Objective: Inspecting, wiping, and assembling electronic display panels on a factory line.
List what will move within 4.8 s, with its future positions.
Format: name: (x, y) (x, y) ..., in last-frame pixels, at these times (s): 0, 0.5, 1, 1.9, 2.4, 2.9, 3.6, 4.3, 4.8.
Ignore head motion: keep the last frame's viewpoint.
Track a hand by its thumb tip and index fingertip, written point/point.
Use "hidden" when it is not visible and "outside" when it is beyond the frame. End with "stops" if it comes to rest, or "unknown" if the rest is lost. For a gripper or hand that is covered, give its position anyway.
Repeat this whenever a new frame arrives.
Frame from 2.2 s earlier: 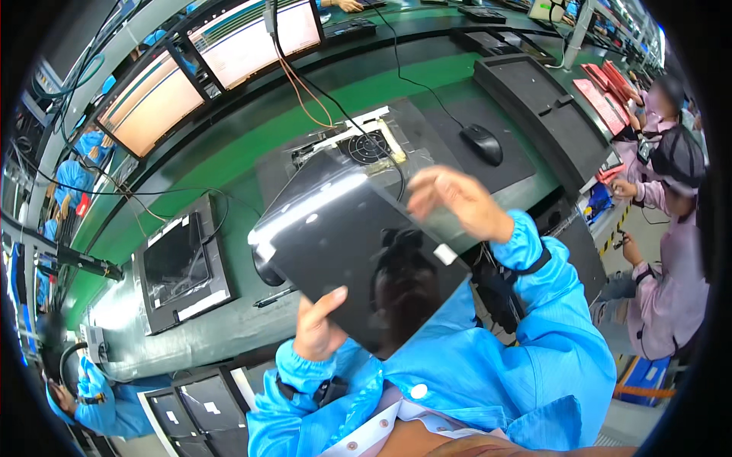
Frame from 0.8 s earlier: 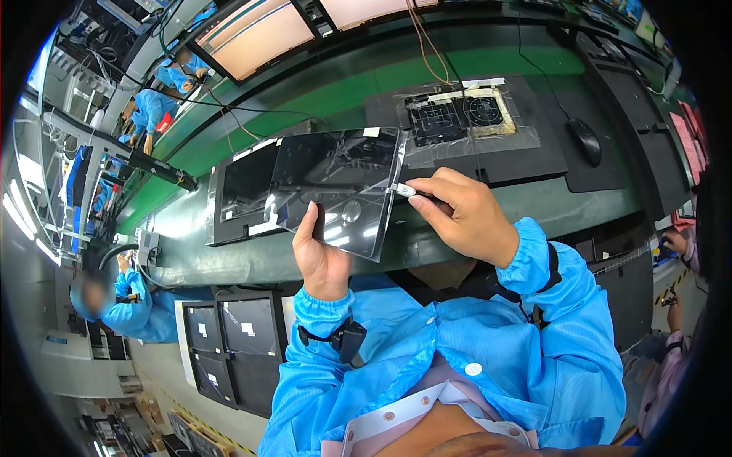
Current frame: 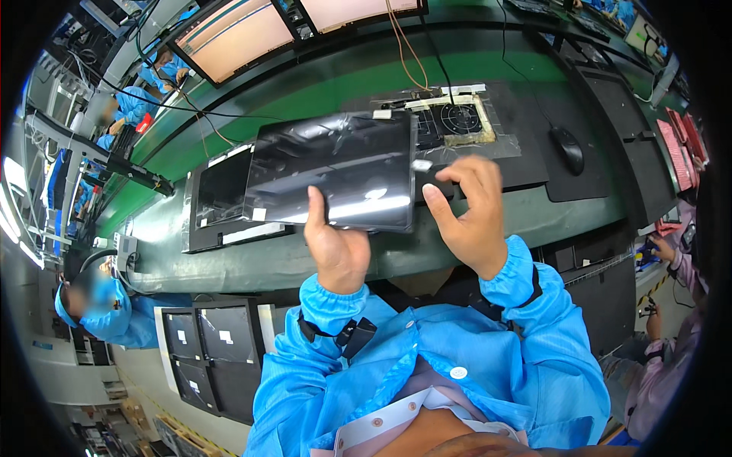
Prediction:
black tablet in protective film: (334, 171) (432, 130) (453, 131) stops
empty black foam tray: (627, 139) (627, 139) (627, 139) (627, 139) (630, 138) hidden (544, 375) (520, 313) (522, 294)
black cable with plug: (451, 101) (524, 80) stops
left hand: (310, 189)/(329, 174) (455, 193)/(462, 192) (427, 189)/(393, 128) (418, 177)/(397, 138) (415, 300)/(424, 275) (411, 278)/(413, 274) (411, 272)/(414, 267) (409, 267)/(411, 265) (406, 265)/(408, 262)
right hand: (431, 197)/(443, 179) (514, 127)/(498, 123) (520, 126)/(505, 125) (517, 168)/(522, 138) (633, 213)/(644, 204) unknown

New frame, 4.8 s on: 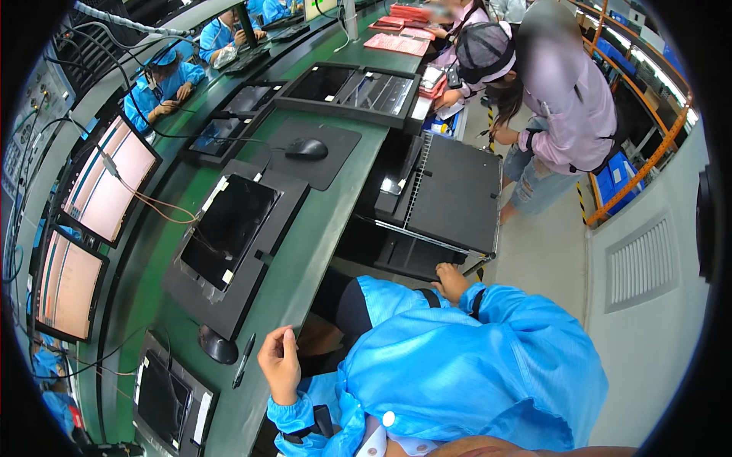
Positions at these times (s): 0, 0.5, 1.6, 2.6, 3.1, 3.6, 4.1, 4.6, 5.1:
black tablet in protective film: (162, 396) (162, 396) (162, 396) (162, 396) (162, 396) (162, 396) (162, 396) (167, 405) (157, 415)
black foam tray holding panels: (237, 118) (237, 118) (220, 142) (258, 71) (347, 76) (333, 83) (332, 100) stops
black cable with plug: (168, 339) (168, 339) (168, 339) (168, 339) (168, 339) (168, 339) (168, 339) (168, 341) (149, 345)
left hand: (290, 332)/(291, 329) (286, 332)/(288, 330) (285, 343)/(282, 341) (279, 344)/(278, 342) (277, 341)/(276, 340) (281, 336)/(279, 334) (224, 374)/(205, 369) (199, 391)/(167, 398) (172, 432)/(151, 423)
right hand: (433, 285)/(436, 273) (440, 260)/(445, 253) (241, 115)/(257, 116) (274, 71)/(269, 73) (352, 76)/(348, 76) (331, 84)/(321, 92) (220, 335)/(206, 325) (170, 360)/(166, 355) (159, 383)/(142, 368)

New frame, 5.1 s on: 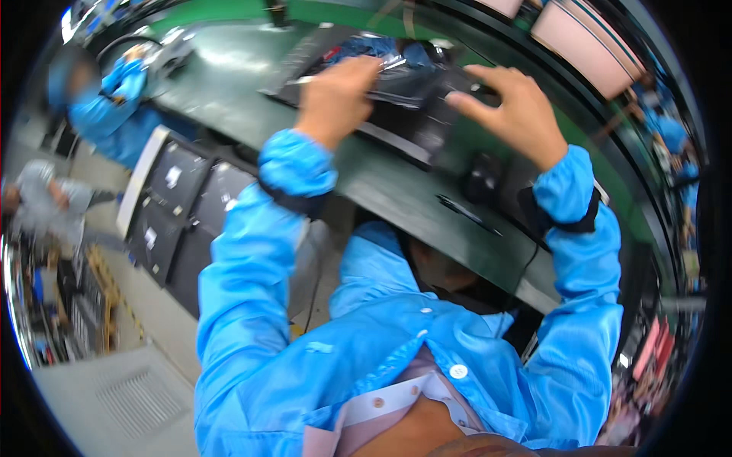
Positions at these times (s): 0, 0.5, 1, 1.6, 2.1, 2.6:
black tablet in protective film: (383, 71) (375, 205) (408, 218) (375, 223) (199, 286) (208, 281)
black pen: (468, 214) (487, 211) (453, 272) (488, 267) (477, 262) (477, 262)
left hand: (361, 89)/(377, 63) (344, 214)/(347, 194) (391, 245)/(393, 226) (348, 244)/(347, 223) (174, 287)/(181, 281) (268, 283)/(233, 264)
right hand: (466, 107)/(479, 84) (498, 233)/(504, 226) (431, 263)/(433, 251) (465, 257)/(466, 240) (456, 252)/(454, 238) (454, 252)/(452, 239)

